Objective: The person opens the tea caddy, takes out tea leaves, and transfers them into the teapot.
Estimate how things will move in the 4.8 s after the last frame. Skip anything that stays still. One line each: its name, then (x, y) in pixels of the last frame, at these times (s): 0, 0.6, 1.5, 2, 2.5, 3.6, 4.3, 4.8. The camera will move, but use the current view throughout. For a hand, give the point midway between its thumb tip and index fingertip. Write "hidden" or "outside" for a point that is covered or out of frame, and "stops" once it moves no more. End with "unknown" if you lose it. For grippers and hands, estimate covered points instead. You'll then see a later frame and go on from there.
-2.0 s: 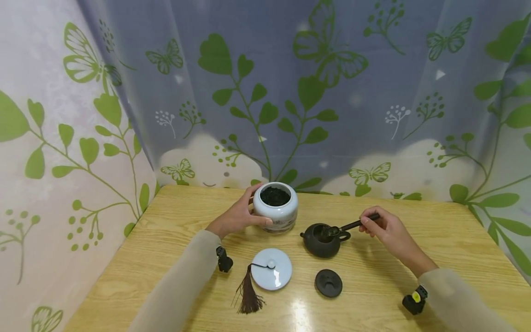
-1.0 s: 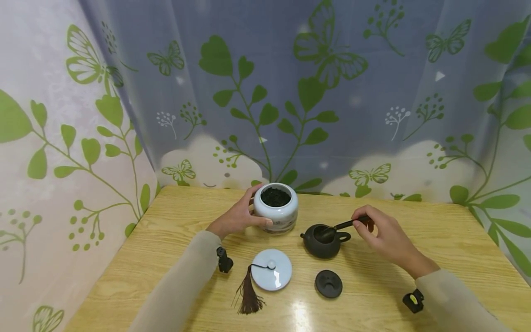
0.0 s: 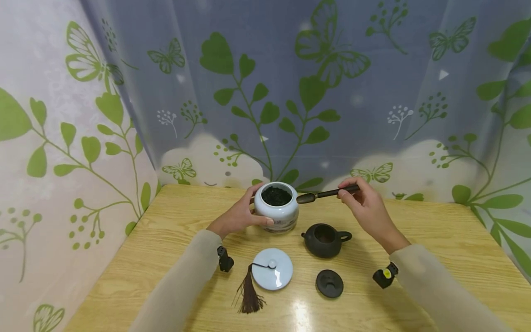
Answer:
dark wooden tea scoop: (328, 194) (310, 183) (294, 189) (290, 192) (289, 193) (295, 192) (302, 189) (310, 189)
right hand: (336, 189) (317, 179) (297, 184) (289, 189) (289, 189) (299, 185) (308, 183) (315, 182)

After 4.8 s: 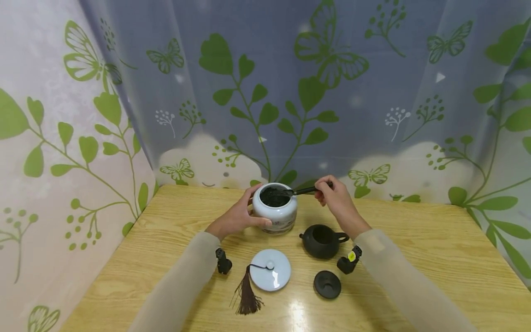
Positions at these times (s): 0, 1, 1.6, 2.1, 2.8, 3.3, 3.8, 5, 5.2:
dark wooden tea scoop: (308, 190) (329, 198) (343, 211) (349, 222) (349, 226) (347, 225) (351, 224) (378, 227) (381, 228)
right hand: (314, 183) (339, 189) (352, 201) (356, 211) (352, 216) (350, 218) (355, 217) (382, 221) (384, 224)

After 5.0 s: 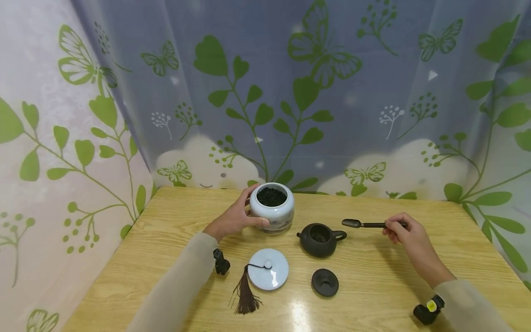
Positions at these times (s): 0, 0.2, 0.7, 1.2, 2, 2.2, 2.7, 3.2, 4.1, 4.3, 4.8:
dark wooden tea scoop: (374, 225) (378, 226) (384, 229) (381, 233) (381, 240) stops
left hand: (263, 199) (263, 199) (263, 199) (264, 199) (263, 199) (263, 199) (262, 200) (253, 214) (272, 232) (278, 234) (291, 233)
right hand: (379, 218) (380, 222) (384, 226) (383, 230) (384, 240) (383, 242) (381, 238) (363, 229) (333, 243) (329, 250) (322, 265)

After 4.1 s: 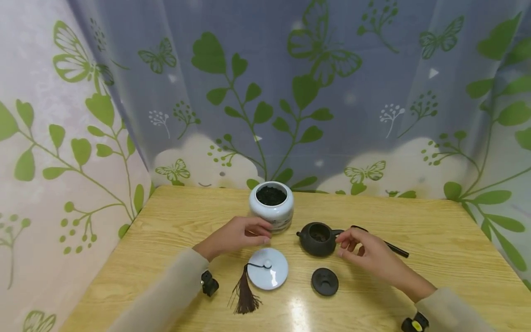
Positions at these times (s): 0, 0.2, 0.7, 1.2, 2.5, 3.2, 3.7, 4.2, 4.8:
small dark teapot lid: (324, 281) (324, 281) (324, 281) (324, 283) (328, 258) (330, 234) (323, 230) (320, 232) (319, 232)
left hand: (271, 231) (278, 233) (291, 232) (301, 232) stops
right hand: (333, 242) (328, 249) (321, 264) (320, 271) (325, 251) (328, 228) (321, 225) stops

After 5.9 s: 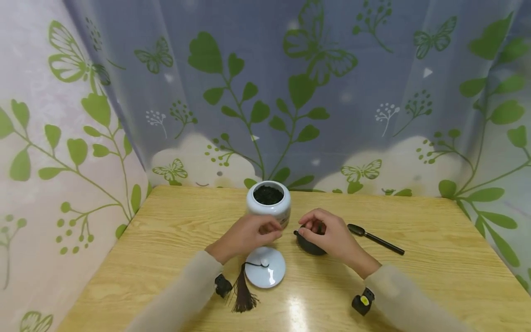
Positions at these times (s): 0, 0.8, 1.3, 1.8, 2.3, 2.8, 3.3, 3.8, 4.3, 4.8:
pale blue caddy lid with tassel: (265, 267) (265, 267) (265, 267) (265, 268) (264, 267) (262, 257) (265, 232) (263, 212) (266, 198) (266, 191)
left hand: (281, 230) (259, 223) (250, 204) (260, 199) (261, 198) (261, 198) (258, 198) (253, 195) (261, 197) (262, 197)
right hand: (298, 224) (275, 242) (266, 253) (262, 257) (264, 259) (263, 249) (265, 227) (263, 208) (266, 193) (265, 186)

